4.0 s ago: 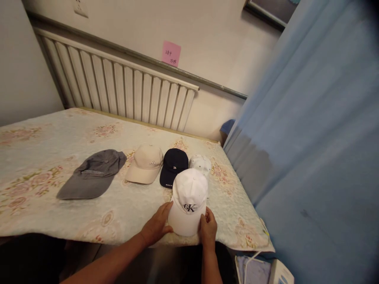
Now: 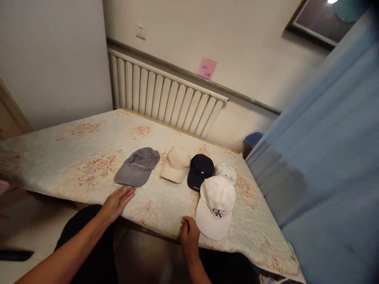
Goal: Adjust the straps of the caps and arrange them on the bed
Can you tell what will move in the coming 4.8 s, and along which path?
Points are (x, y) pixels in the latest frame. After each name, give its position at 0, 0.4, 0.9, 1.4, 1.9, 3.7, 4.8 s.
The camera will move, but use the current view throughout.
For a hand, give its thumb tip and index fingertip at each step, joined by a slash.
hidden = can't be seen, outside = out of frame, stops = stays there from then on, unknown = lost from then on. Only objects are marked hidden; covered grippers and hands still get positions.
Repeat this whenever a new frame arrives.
gray baseball cap with white lettering: (139, 166) (138, 166) (140, 165) (144, 158) (147, 158) (139, 185) (158, 196)
left hand: (128, 189)/(129, 189) (126, 177)/(130, 172) (132, 173)/(132, 165) (138, 163)/(138, 154) (140, 160)/(142, 152) unknown
right hand: (186, 224)/(182, 220) (180, 209)/(176, 207) (179, 209)/(175, 206) (179, 209)/(175, 206) (172, 194)/(169, 195) (148, 195)/(150, 190) (175, 199)/(176, 193)

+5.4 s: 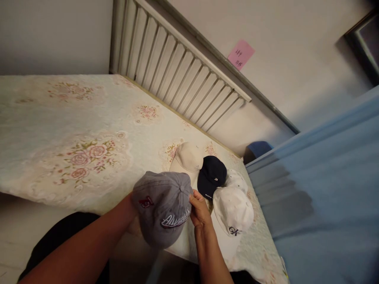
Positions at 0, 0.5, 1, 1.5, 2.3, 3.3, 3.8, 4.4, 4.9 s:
gray baseball cap with white lettering: (164, 205) (181, 195) (184, 194) (184, 191) (177, 187) (166, 150) (166, 175) (167, 178) (168, 184)
right hand: (189, 194)/(187, 191) (205, 192)/(207, 190) (211, 191)/(209, 184) (212, 176)/(211, 173) (207, 164)/(205, 160) (189, 126)/(187, 123) (195, 177)/(194, 174) (198, 183)/(192, 183) (195, 179)/(193, 185)

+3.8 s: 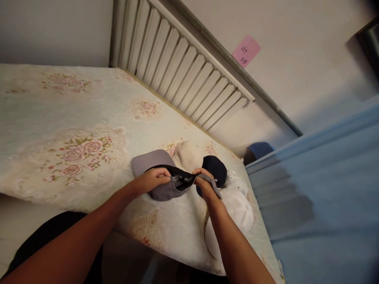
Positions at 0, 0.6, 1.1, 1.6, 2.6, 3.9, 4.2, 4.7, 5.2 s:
gray baseball cap with white lettering: (164, 175) (165, 179) (166, 184) (164, 186) (164, 185) (160, 183) stops
left hand: (172, 180)/(169, 181) (173, 182)/(168, 183) (172, 188)/(169, 186) (173, 192)/(172, 188) (178, 191)/(178, 188) stops
right hand: (194, 178)/(193, 175) (197, 185)/(191, 184) (194, 181)/(191, 187) (178, 186)/(181, 186) (184, 185)/(187, 183) (181, 189)/(180, 191) (179, 186)/(180, 191) (181, 189)/(180, 185) (177, 188)/(181, 186)

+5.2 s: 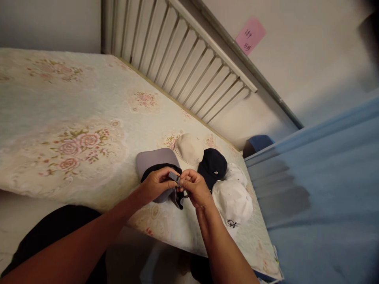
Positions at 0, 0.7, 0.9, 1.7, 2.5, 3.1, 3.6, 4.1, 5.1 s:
gray baseball cap with white lettering: (160, 176) (163, 176) (163, 177) (162, 177) (162, 177) (162, 182) (165, 186) stops
left hand: (179, 183)/(179, 178) (176, 184)/(178, 180) (177, 184)/(179, 179) (176, 187)/(179, 182) (174, 186)/(178, 179) (171, 180)/(174, 179) (171, 180)/(175, 178) (170, 187)/(177, 179) (174, 189)/(176, 187)
right hand: (179, 180)/(182, 178) (179, 174)/(172, 170) (176, 178)/(172, 178) (176, 167)/(175, 164) (181, 183)/(181, 181) (188, 183)/(187, 182) (189, 183)/(187, 181) (184, 185)/(186, 190) (179, 189)/(180, 191)

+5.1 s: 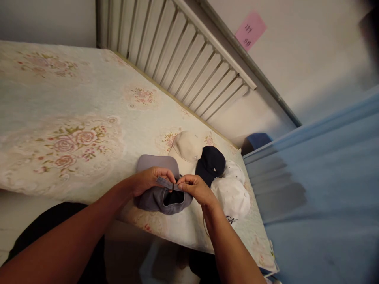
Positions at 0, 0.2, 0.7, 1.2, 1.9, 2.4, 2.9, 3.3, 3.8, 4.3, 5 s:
right hand: (177, 186)/(178, 188) (178, 186)/(178, 188) (180, 187)/(179, 188) (175, 186)/(176, 186) (171, 184)/(169, 180) (177, 183)/(181, 181) (178, 177)/(177, 177) (176, 178)/(179, 179) (178, 181)/(179, 179) (179, 181)/(179, 180) (176, 182)/(179, 183)

